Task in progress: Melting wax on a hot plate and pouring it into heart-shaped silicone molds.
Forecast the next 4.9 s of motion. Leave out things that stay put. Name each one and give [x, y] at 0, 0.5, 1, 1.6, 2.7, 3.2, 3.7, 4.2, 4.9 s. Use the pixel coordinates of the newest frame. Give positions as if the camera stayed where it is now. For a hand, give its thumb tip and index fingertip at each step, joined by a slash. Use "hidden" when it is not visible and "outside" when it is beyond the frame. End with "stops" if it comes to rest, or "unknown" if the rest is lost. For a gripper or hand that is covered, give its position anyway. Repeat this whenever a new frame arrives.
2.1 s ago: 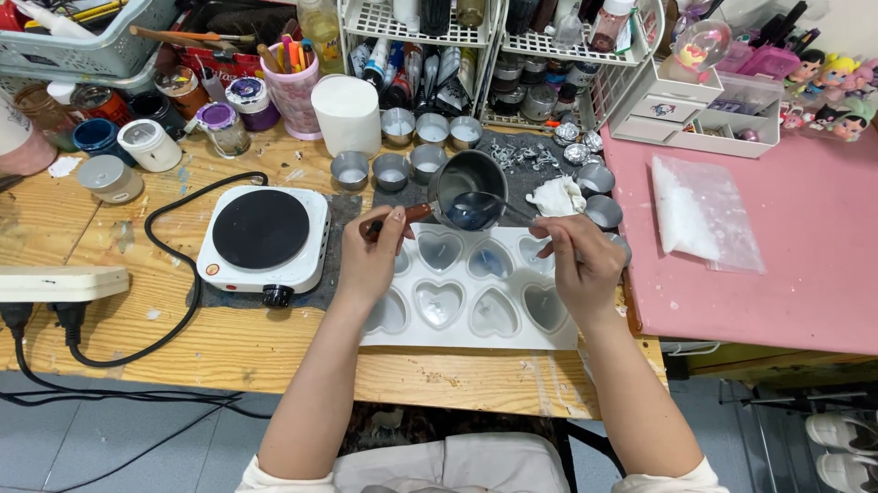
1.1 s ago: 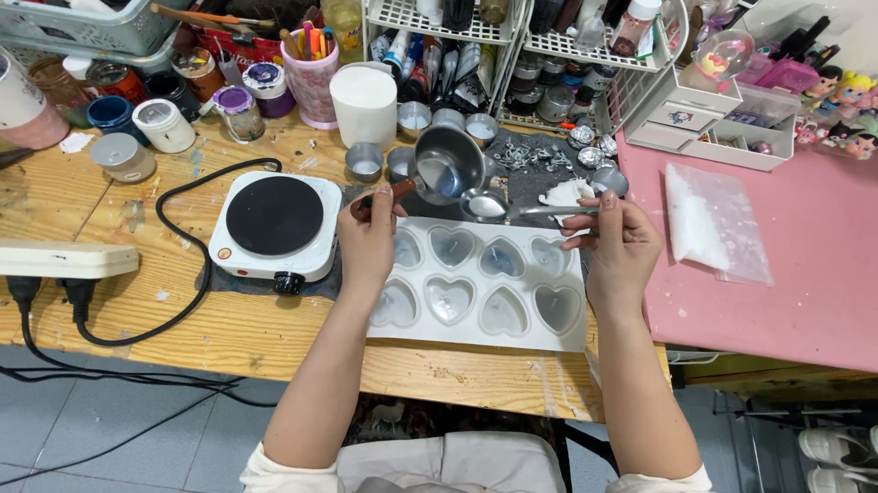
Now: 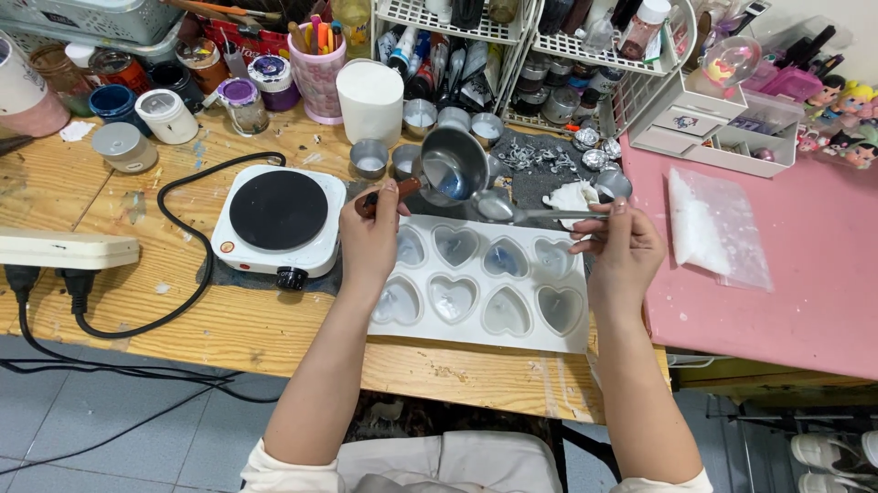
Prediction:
small metal saucepan with wooden handle: [453, 166] [487, 182] [491, 185] [405, 220] [278, 245] [292, 249] [327, 254] [344, 256] [351, 258]
metal spoon: [536, 214] [527, 210] [527, 211] [475, 209] [442, 222] [436, 227] [445, 213] [394, 257] [406, 256]
left hand: [388, 181]/[403, 215] [422, 197]/[430, 222] [417, 196]/[430, 221] [318, 257]/[344, 283] [171, 314]/[213, 313] [197, 309]/[234, 326] [252, 303]/[277, 325] [271, 305]/[292, 331] [283, 310]/[295, 331]
right hand: [622, 204]/[598, 210] [575, 216]/[561, 212] [603, 196]/[580, 204] [553, 178]/[531, 189] [490, 206]/[477, 209] [482, 224]/[473, 224] [533, 196]/[512, 202] [444, 223]/[432, 233] [466, 214]/[451, 229]

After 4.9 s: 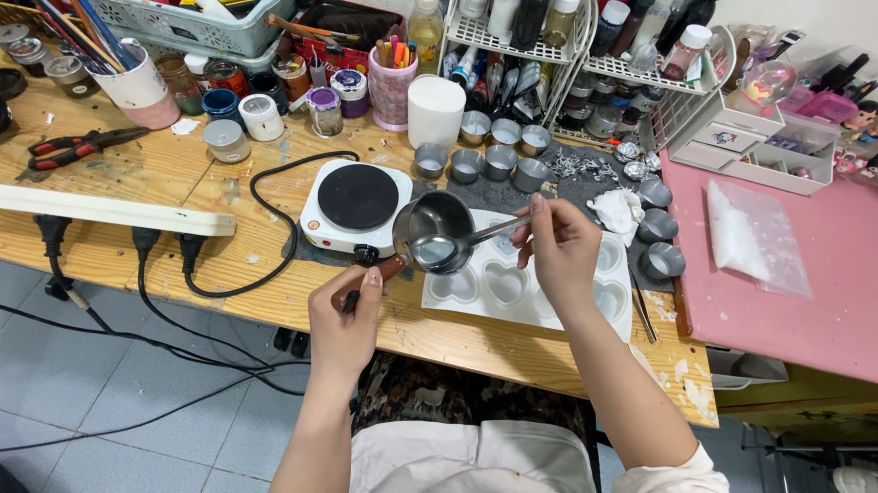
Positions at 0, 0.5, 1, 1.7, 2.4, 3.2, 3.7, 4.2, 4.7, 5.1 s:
small metal saucepan with wooden handle: [435, 233] [410, 234] [377, 227] [392, 234] [461, 248] [459, 246] [447, 240] [451, 242] [479, 251] [509, 259]
metal spoon: [479, 237] [522, 226] [517, 251] [521, 247] [505, 253] [564, 245] [568, 264] [573, 259] [582, 244] [555, 261]
left hand: [378, 271]/[382, 293] [356, 272]/[363, 293] [311, 274]/[324, 289] [330, 273]/[340, 291] [400, 281]/[405, 297] [400, 278]/[404, 296] [384, 273]/[389, 294] [389, 273]/[394, 295] [419, 279]/[425, 303] [454, 296]/[450, 313]
right hand: [537, 202]/[520, 216] [602, 192]/[580, 207] [578, 228]/[563, 235] [594, 228]/[576, 235] [554, 247]/[545, 250] [652, 218]/[626, 232] [641, 243]/[621, 251] [632, 257]/[615, 262] [673, 245]/[651, 246] [590, 270]/[589, 271]

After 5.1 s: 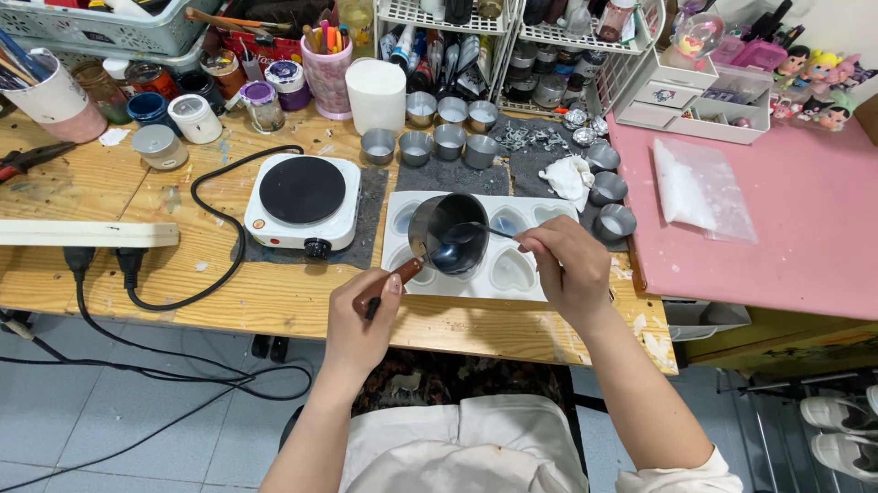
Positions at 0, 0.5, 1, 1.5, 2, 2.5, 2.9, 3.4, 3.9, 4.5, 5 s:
small metal saucepan with wooden handle: [450, 234] [469, 240] [475, 243] [466, 241] [430, 226] [435, 228] [438, 230] [449, 235] [474, 250] [478, 250] [451, 236]
metal spoon: [491, 230] [498, 240] [518, 222] [540, 229] [565, 249] [560, 264] [560, 268] [574, 255] [511, 256] [512, 240] [621, 244]
left hand: [398, 278]/[398, 296] [406, 277]/[411, 297] [397, 277]/[412, 299] [397, 275]/[411, 297] [359, 271]/[374, 283] [365, 270]/[379, 289] [369, 272]/[383, 291] [385, 277]/[394, 293] [418, 292]/[411, 306] [408, 285]/[416, 306] [374, 281]/[387, 284]
right hand: [525, 235]/[524, 235] [557, 214]/[539, 226] [598, 197]/[579, 203] [625, 193]/[600, 207] [630, 230]/[613, 238] [601, 266]/[597, 269] [599, 277]/[600, 282] [652, 273]/[635, 272] [529, 272]/[535, 269] [589, 213]/[566, 226] [724, 225]/[695, 235]

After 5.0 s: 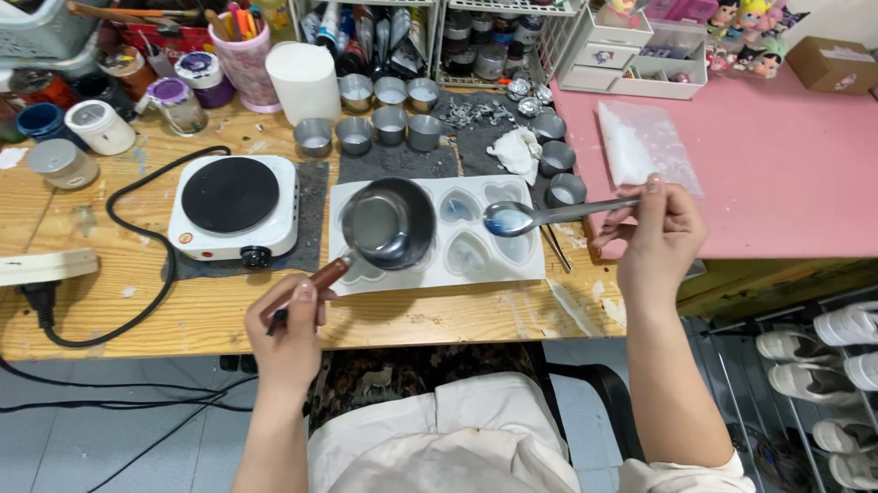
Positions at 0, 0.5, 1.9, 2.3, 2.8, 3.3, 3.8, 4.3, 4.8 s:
small metal saucepan with wooden handle: [388, 225] [377, 224] [415, 235] [415, 239] [408, 234] [371, 222] stops
metal spoon: [562, 212] [569, 227] [482, 217] [450, 241] [472, 220] [518, 227] [513, 240] stops
left hand: [310, 283]/[327, 284] [293, 287]/[313, 291] [346, 286]/[359, 305] [354, 292]/[357, 307] [347, 284]/[355, 303] [304, 274]/[321, 292] stops
right hand: [657, 182]/[632, 195] [627, 217]/[615, 224] [566, 225]/[554, 226] [496, 237]/[490, 242] [550, 184]/[529, 199] [582, 206]/[567, 215] [564, 239]/[559, 245] [553, 254]/[550, 258] [548, 257]/[552, 261]

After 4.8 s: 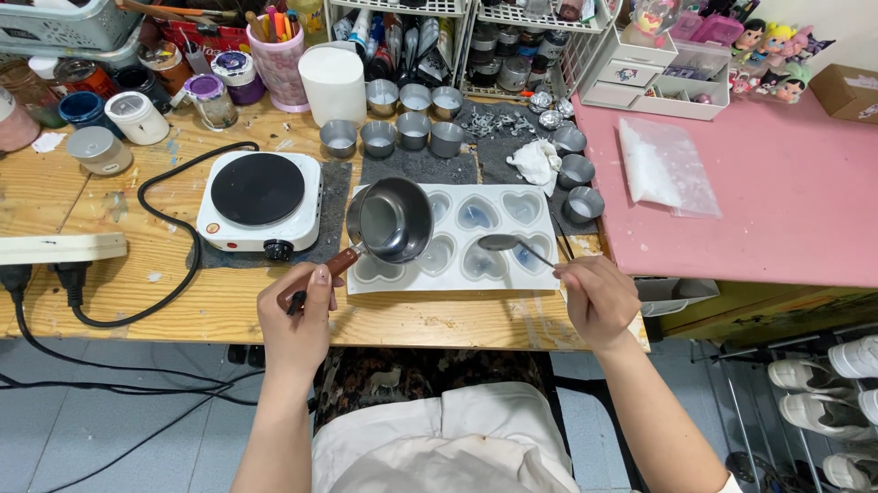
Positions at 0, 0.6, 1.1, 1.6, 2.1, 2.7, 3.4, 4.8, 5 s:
small metal saucepan with wooden handle: [390, 220] [408, 230] [409, 232] [316, 195] [265, 188] [282, 198] [318, 207] [322, 202] [329, 204]
metal spoon: [528, 248] [435, 230] [447, 226] [540, 173] [583, 168] [584, 169] [568, 174] [582, 184] [583, 186]
left hand: [325, 268]/[338, 285] [347, 275]/[357, 292] [342, 272]/[357, 292] [231, 268]/[257, 268] [149, 279]/[204, 289] [175, 274]/[212, 275] [219, 258]/[247, 270] [219, 261]/[251, 265] [222, 258]/[254, 264]
right hand: [566, 263]/[570, 267] [456, 251]/[459, 244] [514, 195]/[497, 209] [632, 143]/[610, 162] [675, 150]/[649, 165] [664, 163]/[637, 177] [623, 176]/[608, 183] [638, 196]/[625, 202] [651, 195]/[638, 208]

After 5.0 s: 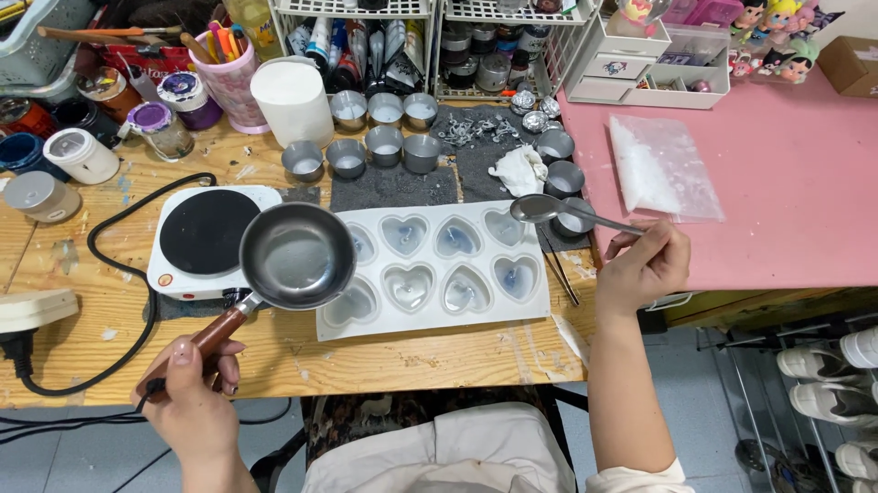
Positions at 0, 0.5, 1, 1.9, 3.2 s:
small metal saucepan with wooden handle: [298, 256] [383, 271] [400, 288] [386, 273] [367, 281]
metal spoon: [579, 214] [511, 251] [439, 303] [534, 271] [479, 279]
left hand: [177, 338]/[219, 332] [282, 333]/[309, 332] [326, 349]/[335, 363] [302, 328]/[327, 334] [283, 327]/[314, 345]
right hand: [657, 226]/[642, 236] [627, 251]/[601, 257] [481, 311]/[478, 314] [620, 281]/[598, 280] [585, 297]/[563, 296]

